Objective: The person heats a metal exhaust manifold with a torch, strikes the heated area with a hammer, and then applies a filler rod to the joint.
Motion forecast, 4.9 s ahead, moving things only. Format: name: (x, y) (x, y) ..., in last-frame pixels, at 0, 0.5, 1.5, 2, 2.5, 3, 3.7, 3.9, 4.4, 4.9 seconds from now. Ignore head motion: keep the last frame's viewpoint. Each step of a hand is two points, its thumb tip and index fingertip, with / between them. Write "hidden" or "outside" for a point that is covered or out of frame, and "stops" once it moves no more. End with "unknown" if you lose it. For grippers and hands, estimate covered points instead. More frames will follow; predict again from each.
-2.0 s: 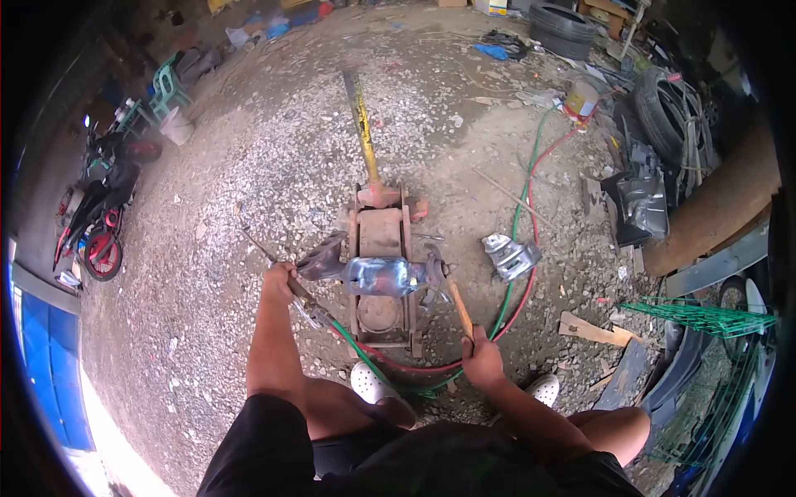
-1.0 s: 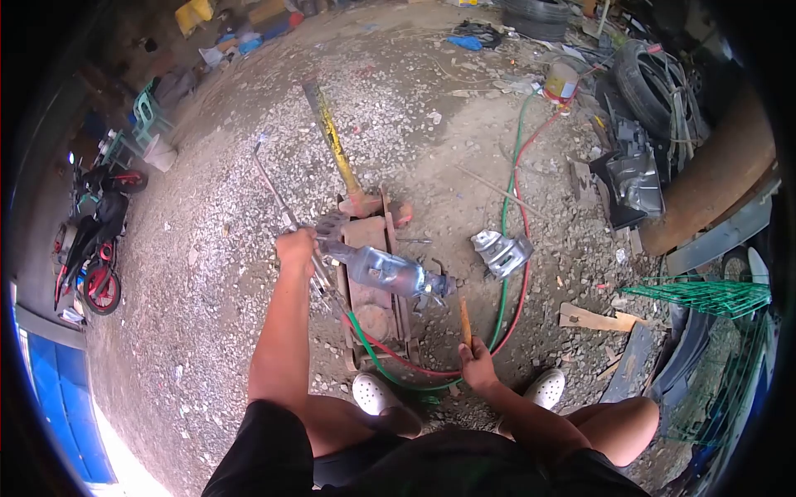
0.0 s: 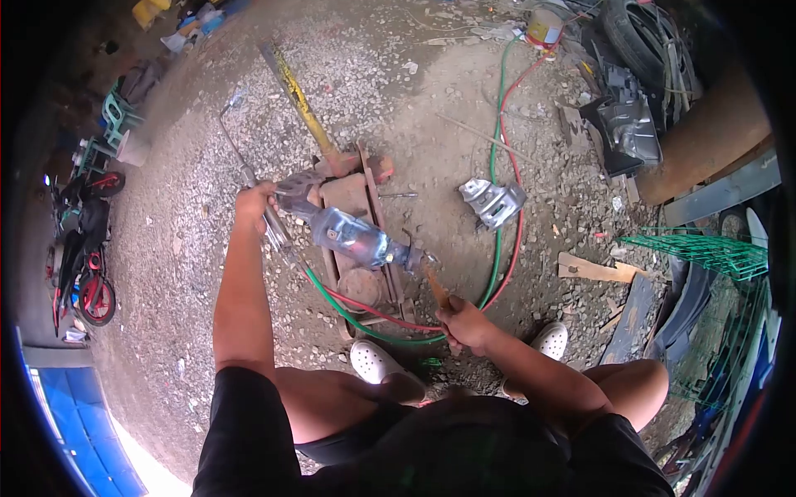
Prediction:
gas welding torch: (265, 209) (261, 209) (266, 218) (268, 221) (269, 221) (271, 225) (249, 249) (243, 271) (241, 330) (252, 333)
wooden-handled hammer: (439, 292) (455, 279) (420, 295) (422, 288) (421, 287) (432, 303) (409, 281) (407, 285) (409, 286) (414, 288)
left hand: (273, 182)/(275, 184) (271, 185)/(270, 185) (275, 186)/(273, 187) (276, 185)/(272, 187) (277, 185)/(274, 191) (275, 186)/(273, 197) (254, 213)/(254, 224) (246, 235)/(245, 246) (242, 299)/(248, 307) (249, 301)/(255, 310)
right hand: (439, 310)/(440, 316) (460, 320)/(466, 311) (436, 308)/(442, 301) (442, 306)/(447, 299) (441, 305)/(447, 298) (458, 317)/(462, 310) (424, 314)/(419, 282) (422, 314)/(414, 283) (430, 320)/(420, 291) (428, 318)/(423, 288)

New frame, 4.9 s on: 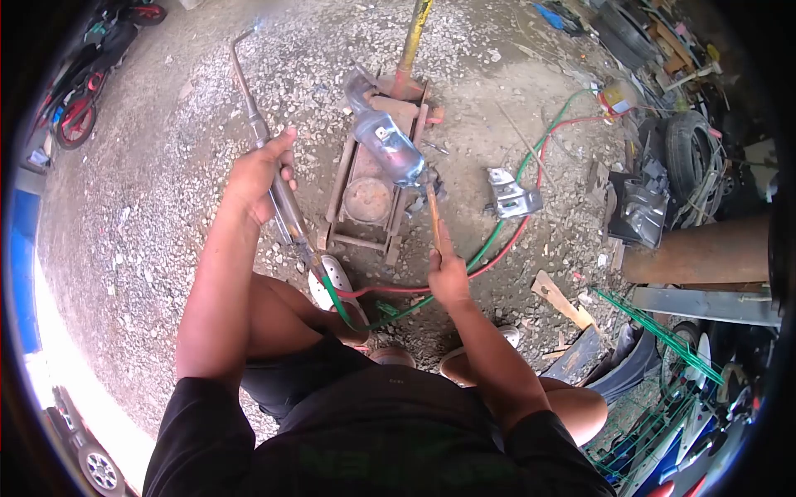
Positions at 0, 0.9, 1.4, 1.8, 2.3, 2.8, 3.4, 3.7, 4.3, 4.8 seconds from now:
gas welding torch: (271, 168) (493, 276) (487, 281) (482, 283) stops
wooden-handled hammer: (435, 219) hidden hidden (437, 282) stops
bent wire filler rod: (277, 216) (486, 336) (474, 332) (336, 286) (331, 247) (328, 253) (332, 258) stops
left hand: (296, 130)/(289, 147) (516, 281)/(503, 270) (471, 297)/(471, 284) (372, 254)/(364, 225) (361, 217)/(356, 215) (360, 221)/(357, 224) stops
right hand: (434, 254)/(443, 223) (479, 390)/(510, 310) (485, 356)/(502, 305) (489, 344)/(491, 300) (489, 346)/(489, 304) (481, 348)/(486, 301) (478, 349)/(484, 301) (485, 343)/(484, 302) (490, 335)/(484, 302) (489, 336)/(483, 301)

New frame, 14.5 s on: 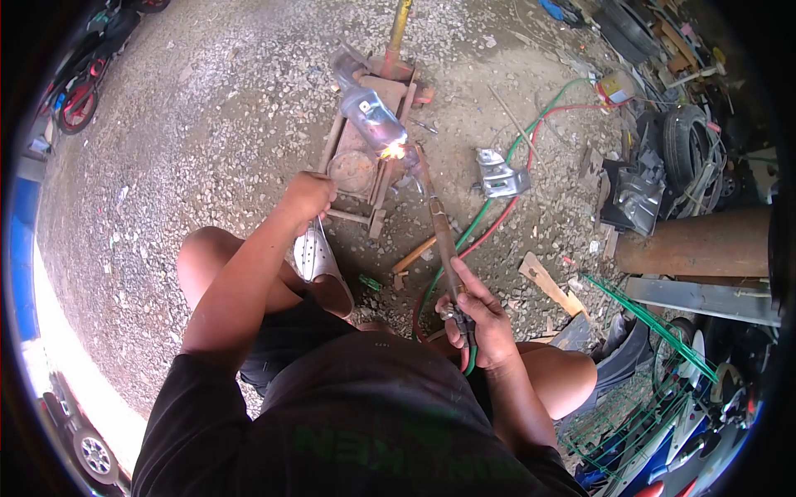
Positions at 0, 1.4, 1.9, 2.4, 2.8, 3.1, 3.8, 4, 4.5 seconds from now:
gas welding torch: (446, 248) (448, 251) (442, 251) (435, 252) (392, 242) (289, 179) (279, 175) (281, 171) (279, 163)
wooden-handled hammer: (415, 253) (415, 253) (415, 253) (415, 253) (415, 253) (415, 253) (459, 174) (438, 156) (417, 130)
bent wire filler rod: (316, 217) (317, 222) (353, 265) (394, 285) (373, 289) (297, 259) (279, 241) (281, 242) (279, 228)
left hand: (337, 184)/(337, 192) (337, 192)/(340, 199) (384, 235)/(377, 221) (440, 246)/(426, 246) (405, 231)/(396, 225) (304, 176)/(298, 171) (290, 168)/(286, 168) (292, 168)/(287, 168) (293, 160)/(288, 162)
right hand: (462, 295)/(457, 262) (453, 302)/(453, 269) (443, 306)/(446, 270) (431, 312)/(438, 276) (469, 290)/(451, 267) (413, 250)/(418, 242) (493, 188)/(488, 174) (469, 163)/(474, 153) (446, 136)/(456, 128)

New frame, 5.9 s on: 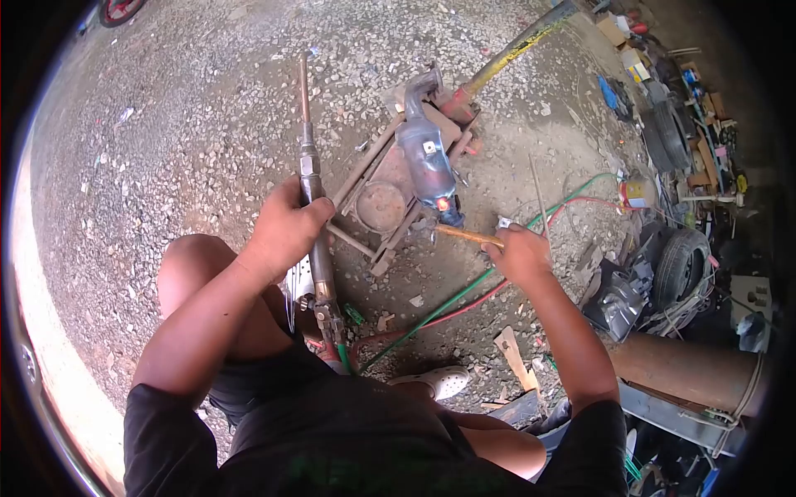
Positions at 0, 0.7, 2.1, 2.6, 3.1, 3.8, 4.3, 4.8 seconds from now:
gas welding torch: (313, 205) (316, 203) (473, 353) (507, 358) (492, 354) stops
wooden-handled hammer: (470, 236) (477, 228) (501, 357) stops
bent wire filler rod: (292, 288) (295, 293) (417, 392) (374, 264) (371, 243) (377, 240) stops
left hand: (328, 201)/(320, 202) (332, 202)/(325, 202) (488, 350)/(469, 338) (388, 268)/(391, 257) (379, 250)/(382, 243) stops
right hand: (490, 246)/(504, 242) (496, 238)/(509, 233) (468, 430)/(484, 377) (505, 404)/(505, 369) (492, 390)/(491, 359) stops

